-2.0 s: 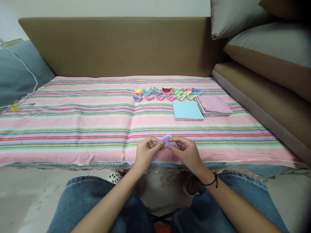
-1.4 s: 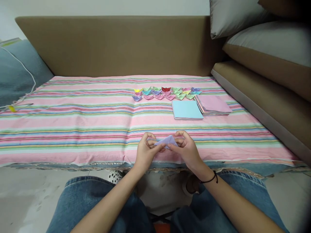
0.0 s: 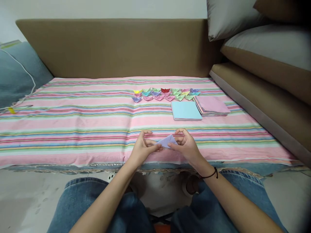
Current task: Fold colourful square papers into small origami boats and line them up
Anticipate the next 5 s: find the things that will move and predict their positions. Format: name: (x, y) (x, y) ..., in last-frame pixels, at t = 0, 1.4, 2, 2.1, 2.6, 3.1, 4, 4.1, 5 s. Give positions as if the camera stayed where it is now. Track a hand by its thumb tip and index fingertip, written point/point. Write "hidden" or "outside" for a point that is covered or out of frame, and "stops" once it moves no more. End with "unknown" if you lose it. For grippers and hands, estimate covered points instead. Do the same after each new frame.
lavender origami paper: (168, 142) (164, 147) (165, 140) (163, 140) (166, 142) (170, 142) (172, 144) (168, 139) (165, 142)
left hand: (163, 145)/(152, 135) (165, 148)/(161, 146) (166, 146)/(165, 138) (166, 146)/(165, 137) (166, 147)/(165, 138) (165, 148)/(169, 139) (164, 144)/(163, 144) (161, 141)/(160, 141) (164, 145)/(163, 142)
right hand: (168, 144)/(176, 135) (167, 147)/(167, 149) (168, 144)/(166, 141) (168, 144)/(166, 141) (169, 143)/(166, 140) (170, 144)/(167, 140) (169, 145)/(166, 143) (172, 139)/(166, 140) (171, 142)/(170, 139)

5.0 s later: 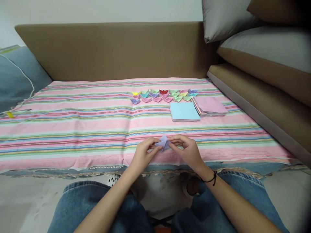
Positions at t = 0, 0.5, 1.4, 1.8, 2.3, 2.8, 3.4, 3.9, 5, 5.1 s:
lavender origami paper: (164, 144) (164, 147) (164, 150) (165, 147) (165, 147) (166, 149) (166, 155) (163, 149) (161, 153) (163, 150)
left hand: (163, 147)/(162, 144) (163, 147)/(156, 141) (162, 145)/(160, 144) (162, 145)/(159, 148) (166, 151)/(164, 153) (168, 155)/(165, 157) (169, 156)/(164, 161) (167, 151)/(165, 154) (162, 147)/(163, 147) (165, 150)/(165, 147)
right hand: (169, 144)/(169, 141) (169, 144)/(173, 137) (166, 146)/(169, 138) (164, 151)/(166, 139) (166, 148)/(168, 144) (167, 146)/(172, 149) (166, 148)/(170, 153) (167, 144)/(166, 150) (167, 150)/(165, 150) (167, 148)/(166, 149)

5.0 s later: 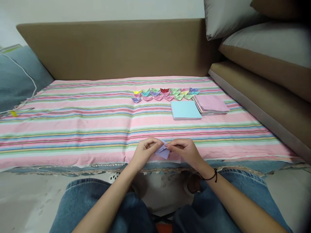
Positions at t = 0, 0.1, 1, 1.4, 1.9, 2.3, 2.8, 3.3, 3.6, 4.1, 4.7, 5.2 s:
lavender origami paper: (163, 150) (165, 148) (163, 146) (161, 148) (164, 149) (165, 150) (165, 150) (162, 152) (163, 149) (159, 144) (164, 154) (162, 155)
left hand: (164, 144)/(164, 145) (166, 148)/(166, 145) (160, 145)/(156, 135) (160, 146)/(158, 137) (163, 147)/(161, 140) (165, 148)/(164, 141) (165, 148)/(164, 140) (162, 143)/(160, 142) (161, 141)/(156, 138) (155, 137)/(146, 137) (166, 146)/(157, 138) (163, 146)/(153, 142)
right hand: (168, 147)/(166, 147) (169, 146)/(167, 146) (168, 149)/(165, 143) (169, 151)/(162, 145) (168, 146)/(168, 145) (167, 147)/(170, 144) (168, 147)/(168, 146) (165, 148)/(166, 142) (163, 151)/(167, 154) (162, 149)/(164, 152) (166, 148)/(167, 150) (169, 159)/(163, 155)

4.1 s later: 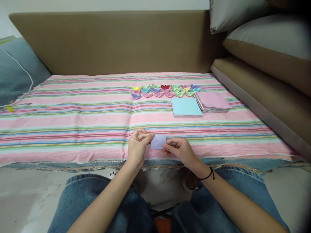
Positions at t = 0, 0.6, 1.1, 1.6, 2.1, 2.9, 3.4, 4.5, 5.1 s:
lavender origami paper: (158, 141) (164, 151) (162, 153) (162, 152) (164, 151) (166, 150) (166, 148) (166, 152) (166, 141)
left hand: (155, 134)/(146, 134) (166, 143)/(157, 135) (163, 144)/(152, 139) (165, 144)/(155, 142) (163, 145)/(163, 143) (166, 144)/(166, 142) (164, 143)/(163, 141) (167, 145)/(165, 139) (169, 141)/(159, 132)
right hand: (162, 146)/(163, 149) (165, 146)/(167, 147) (169, 156)/(162, 152) (167, 150)/(165, 152) (166, 146)/(167, 146) (168, 144)/(168, 144) (167, 145)/(168, 144) (166, 146)/(170, 150) (170, 139)/(171, 144)

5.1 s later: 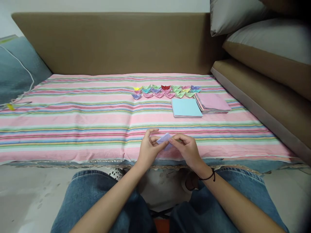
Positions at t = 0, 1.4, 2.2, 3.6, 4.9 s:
left hand: (169, 141)/(159, 132) (169, 140)/(155, 131) (165, 139)/(166, 136) (167, 141)/(161, 131) (168, 151)/(171, 140)
right hand: (170, 139)/(171, 144) (168, 141)/(171, 145) (176, 137)/(172, 137) (169, 142)/(168, 142) (174, 143)/(172, 143)

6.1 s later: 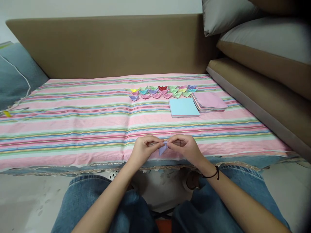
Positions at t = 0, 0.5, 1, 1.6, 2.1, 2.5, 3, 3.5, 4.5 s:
lavender origami paper: (163, 148) (164, 147) (165, 147) (164, 145) (166, 144) (165, 140) (163, 137) (162, 136) (167, 147)
left hand: (165, 144)/(165, 143) (165, 143)/(164, 143) (165, 142)/(163, 136) (163, 140)/(157, 138) (165, 142)/(157, 138) (163, 140)/(154, 136) (161, 138)/(150, 136) (160, 137)/(148, 135) (166, 143)/(156, 138)
right hand: (168, 145)/(169, 144) (168, 143)/(171, 143) (169, 141)/(174, 136) (170, 137)/(173, 133) (168, 138)/(169, 142) (166, 140)/(167, 146) (165, 141)/(164, 146) (164, 143)/(164, 146) (168, 140)/(171, 145)

